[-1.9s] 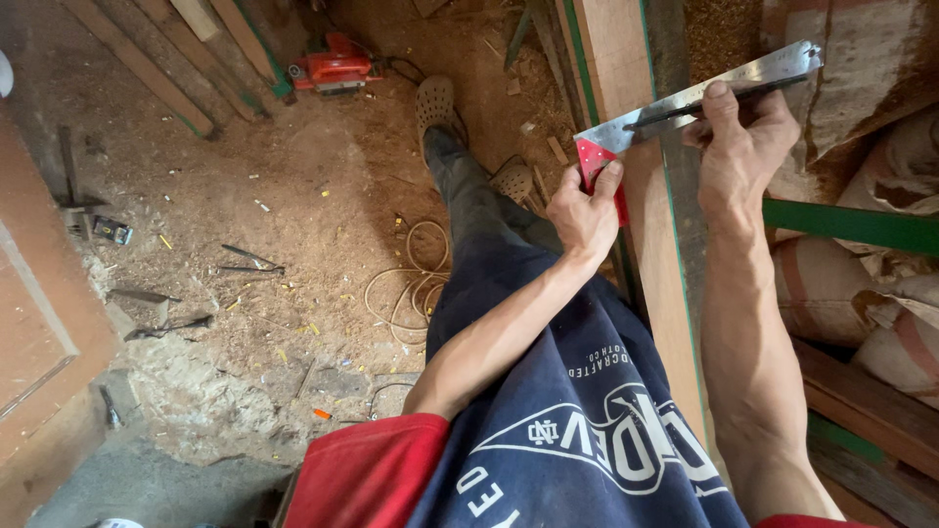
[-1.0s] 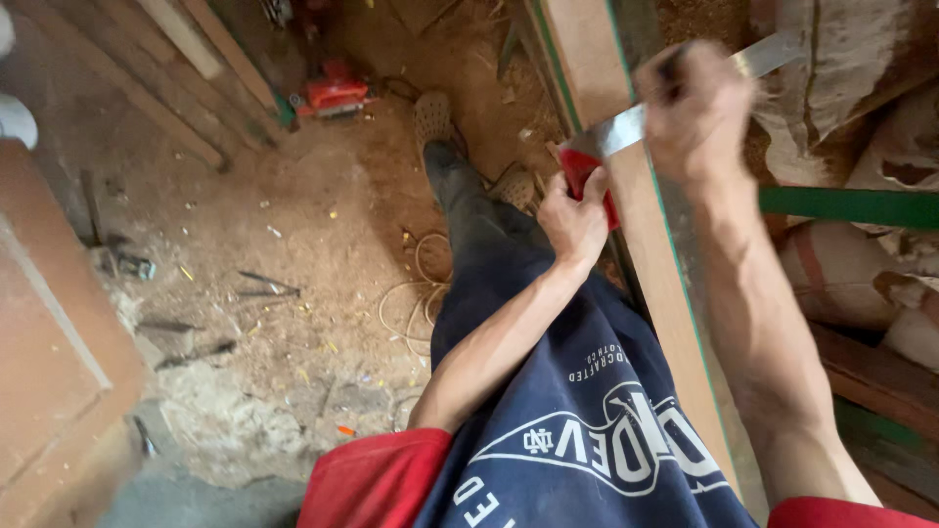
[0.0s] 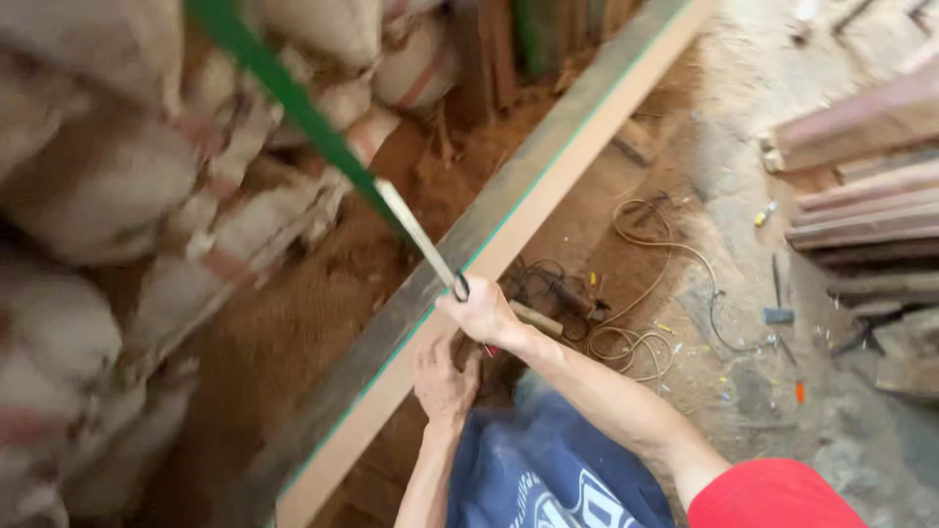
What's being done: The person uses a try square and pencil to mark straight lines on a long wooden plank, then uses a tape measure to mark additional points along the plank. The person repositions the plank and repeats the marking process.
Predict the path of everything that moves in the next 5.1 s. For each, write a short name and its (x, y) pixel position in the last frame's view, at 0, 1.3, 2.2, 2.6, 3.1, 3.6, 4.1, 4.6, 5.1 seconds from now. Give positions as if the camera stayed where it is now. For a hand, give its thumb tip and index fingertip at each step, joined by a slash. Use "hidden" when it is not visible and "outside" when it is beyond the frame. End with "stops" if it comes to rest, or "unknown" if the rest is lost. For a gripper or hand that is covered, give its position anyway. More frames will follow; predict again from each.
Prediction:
try square with red handle: (437, 264) (522, 182) (498, 197) (490, 207) (486, 197) (498, 204) (492, 193) (552, 105) (648, 46)
black pencil: (461, 287) hidden (517, 193) (505, 199) (498, 196) (519, 202) (513, 199) (570, 131) (666, 71)
long wooden plank with green edge: (491, 264) (536, 196) (512, 228) (506, 225) (503, 218) (515, 236) (517, 228) (540, 196) outside
left hand: (478, 352)/(447, 331) (539, 251)/(513, 200) (532, 247)/(498, 219) (522, 246)/(488, 221) (508, 260)/(469, 224) (511, 267)/(490, 231) (524, 252)/(499, 226) (530, 245)/(506, 210) (617, 140)/(604, 95)
right hand: (444, 302)/(462, 305) (565, 217)/(548, 189) (548, 206)/(532, 185) (530, 225)/(520, 197) (499, 211)/(510, 187) (518, 218)/(532, 195) (513, 214)/(526, 194) (550, 128)/(570, 143) (645, 43)/(633, 69)

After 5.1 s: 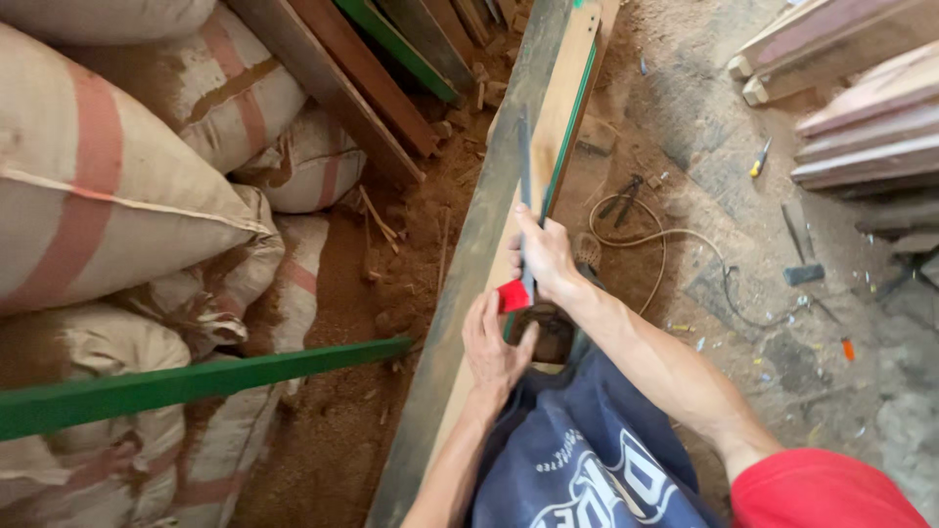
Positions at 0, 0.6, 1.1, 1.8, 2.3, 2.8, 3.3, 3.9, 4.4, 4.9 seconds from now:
try square with red handle: (527, 205) (581, 69) (581, 67) (581, 62) (580, 62) (579, 62) (580, 63) (581, 60) (581, 58) (593, 30)
black pencil: (561, 215) (673, 58) (656, 6) (631, 10) (620, 9) (621, 11) (649, 3) (639, 14) (639, 12) outside
left hand: (530, 326)/(493, 294) (546, 91)/(530, 86) (558, 76)/(544, 77) (562, 71)/(548, 76) (564, 71)/(548, 77) (563, 71)/(547, 77) (563, 68)/(548, 77) (565, 67)/(549, 75) (564, 66)/(548, 74) (574, 39)/(559, 46)
right hand: (521, 206)/(519, 237) (660, 23)/(635, 74) outside/(647, 9) (623, 6)/(618, 14) (611, 7)/(609, 20) (605, 13)/(607, 20) (637, 1)/(636, 9) (627, 12)/(624, 20) (623, 15)/(625, 19) outside

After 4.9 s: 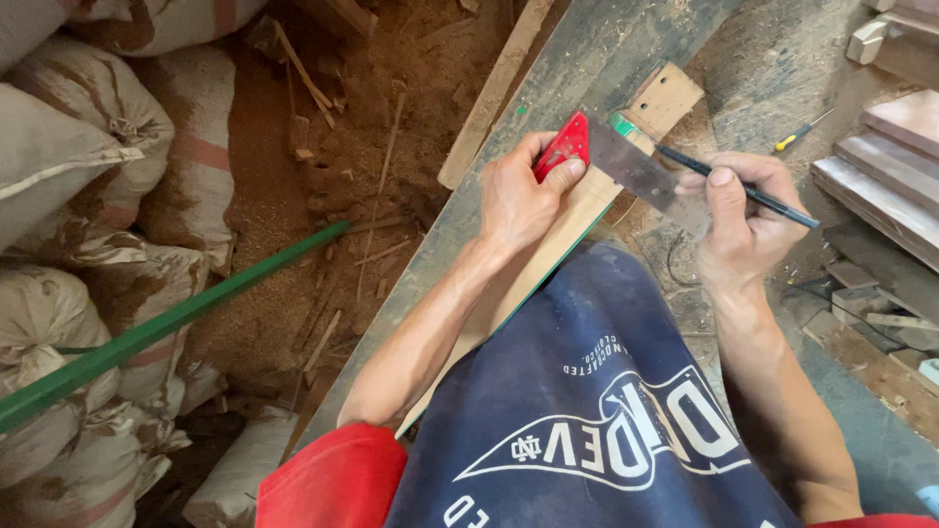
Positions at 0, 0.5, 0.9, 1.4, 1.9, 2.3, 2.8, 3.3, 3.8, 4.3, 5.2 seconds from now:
try square with red handle: (616, 155) (608, 158) (610, 155) (612, 153) (610, 151) (578, 103) (339, 298) (414, 367) (410, 415) (361, 481) (312, 525)
black pencil: (737, 186) (715, 187) (713, 189) (712, 189) (683, 174) (754, 210) (435, 340) (516, 330) (489, 345) (341, 460) (277, 494)
left hand: (581, 165)/(563, 141) (575, 171)/(560, 152) (578, 169)/(562, 146) (579, 166)/(562, 147) (579, 162)/(560, 141) (515, 141)/(503, 126) (429, 326)/(382, 331) (508, 375)/(473, 383) (504, 412)/(473, 423) (409, 508)/(390, 513) (291, 508)/outside
right hand: (726, 167)/(718, 173) (705, 170)/(699, 174) (702, 172)/(696, 175) (705, 171)/(697, 169) (674, 163)/(671, 157) (749, 187)/(720, 193) (404, 349)/(438, 347) (487, 342)/(513, 345) (482, 360)/(498, 355) (356, 458)/(359, 463) (289, 494)/(283, 494)

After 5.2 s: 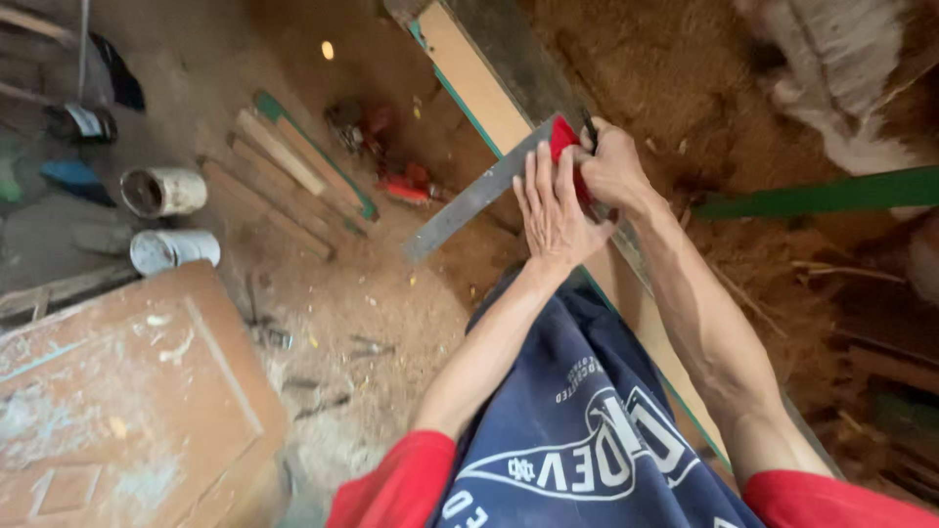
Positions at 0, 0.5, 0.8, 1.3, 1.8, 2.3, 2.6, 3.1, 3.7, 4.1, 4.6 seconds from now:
try square with red handle: (511, 173) (517, 178) (530, 194) (540, 212) (547, 89) (501, 150) (500, 154) (500, 157) (502, 158) (499, 163) (499, 165)
black pencil: (590, 132) (597, 148) (612, 167) (630, 186) (655, 97) (579, 126) (586, 129) (593, 126) (593, 114) (540, 76) (510, 94)
left hand: (614, 211)/(561, 149) (624, 212)/(578, 150) (631, 235)/(592, 171) (639, 238)/(610, 181) (596, 187)/(539, 152) (608, 181)/(548, 124) (603, 166)/(549, 124) (606, 161)/(551, 124) (615, 169)/(554, 122) (612, 167)/(558, 123) (615, 165)/(566, 125)
right hand: (574, 147)/(592, 150) (586, 168)/(601, 171) (601, 188)/(618, 188) (610, 211)/(633, 204) (605, 113)/(639, 124) (562, 143)/(585, 145) (568, 148)/(591, 149) (575, 148)/(596, 146) (575, 140)/(595, 136) (530, 70)/(532, 83) (502, 93)/(510, 103)

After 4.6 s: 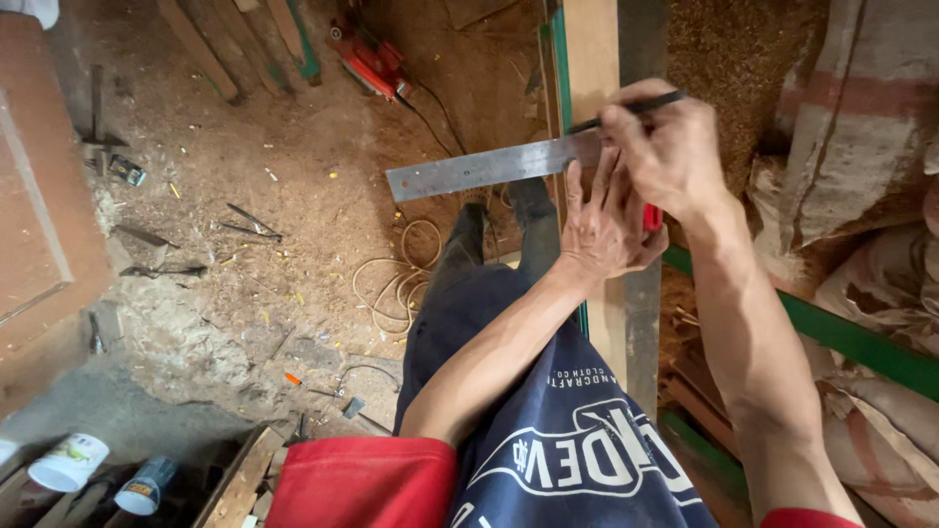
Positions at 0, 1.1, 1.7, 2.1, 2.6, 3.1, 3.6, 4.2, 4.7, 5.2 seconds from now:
try square with red handle: (543, 158) (622, 117) (582, 133) (606, 123) (656, 61) (648, 55) (583, 68) (620, 55) (643, 28) (629, 31)
black pencil: (628, 111) (739, 96) (700, 76) (751, 71) (750, 81) (744, 69) (642, 71) (788, 27) (779, 63) (750, 45)
left hand: (662, 230)/(642, 162) (659, 220)/(637, 152) (654, 228)/(638, 157) (658, 226)/(639, 152) (663, 185)/(643, 110) (661, 187)/(637, 115) (666, 196)/(631, 123) (661, 195)/(636, 126) (661, 180)/(633, 108) (664, 175)/(636, 105)
right hand: (623, 105)/(619, 120) (742, 85)/(726, 92) (680, 74)/(674, 89) (740, 77)/(735, 77) (751, 68)/(734, 76) (741, 54)/(723, 73) (636, 65)/(638, 68) (753, 18)/(757, 35) (766, 47)/(752, 67) (740, 23)/(728, 41)

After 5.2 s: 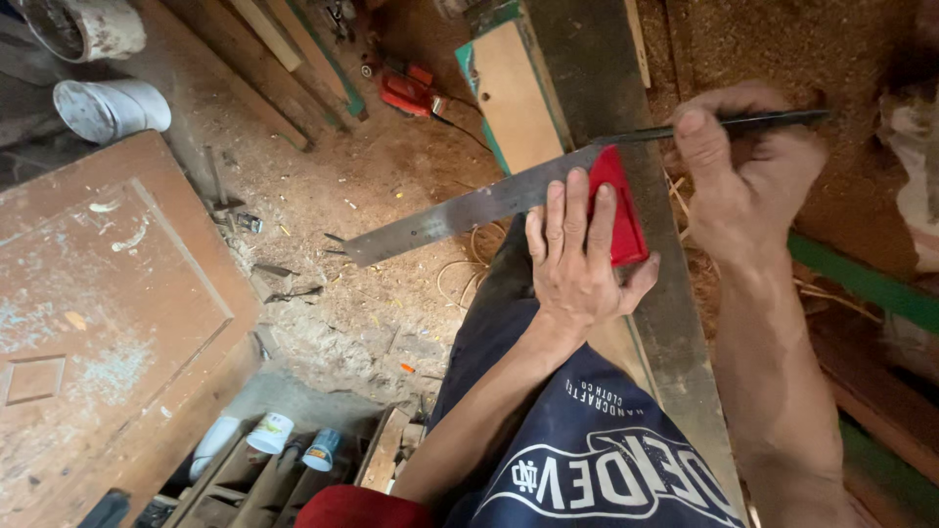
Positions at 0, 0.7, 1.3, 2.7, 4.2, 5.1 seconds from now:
try square with red handle: (516, 194) (543, 158) (581, 111) outside stops
black pencil: (712, 126) (614, 120) (704, 179) (677, 395) outside outside
long wooden plank with green edge: (619, 349) (619, 349) (619, 349) (630, 428) (670, 444) (684, 474)
left hand: (655, 251)/(602, 187) (657, 254)/(610, 180) (650, 268)/(602, 182) (603, 344)/(647, 309) (638, 422)/(697, 433) (649, 459)/(717, 491)
right hand: (687, 110)/(688, 117) (593, 122)/(603, 125) (639, 186)/(669, 191) (675, 384)/(656, 388) outside outside

